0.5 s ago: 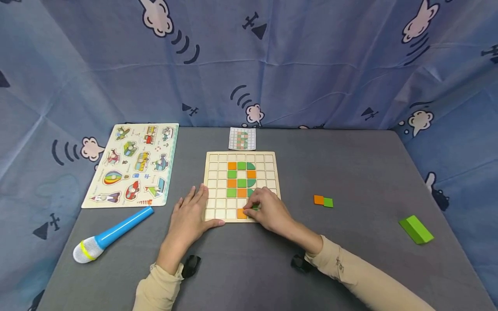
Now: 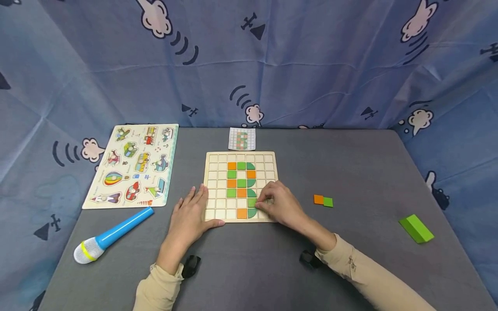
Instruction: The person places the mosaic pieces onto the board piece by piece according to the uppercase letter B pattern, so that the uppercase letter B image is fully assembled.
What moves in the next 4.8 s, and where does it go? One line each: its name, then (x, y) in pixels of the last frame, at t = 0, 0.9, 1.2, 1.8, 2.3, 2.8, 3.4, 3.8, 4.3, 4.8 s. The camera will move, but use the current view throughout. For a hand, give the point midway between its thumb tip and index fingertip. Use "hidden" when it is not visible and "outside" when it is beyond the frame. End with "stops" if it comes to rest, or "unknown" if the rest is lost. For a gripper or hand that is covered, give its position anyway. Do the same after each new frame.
green square mosaic tile: (328, 202) (328, 202) (328, 201) (324, 201) (311, 199) (271, 204) (247, 212) (239, 213) (232, 213) (231, 214)
right hand: (265, 207) (329, 202) (332, 204) (323, 202) (311, 199) (278, 201) (255, 210) (246, 211) (240, 211) (240, 213)

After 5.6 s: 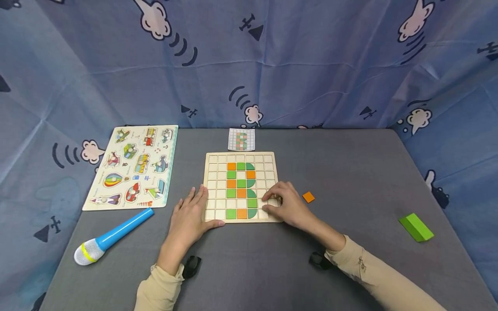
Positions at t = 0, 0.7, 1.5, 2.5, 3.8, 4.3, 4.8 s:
orange square mosaic tile: (308, 197) (309, 198) (297, 200) (252, 204) (241, 200) (237, 201) (232, 204)
right hand: (271, 205) (304, 201) (301, 199) (260, 203) (249, 198) (246, 199) (241, 202)

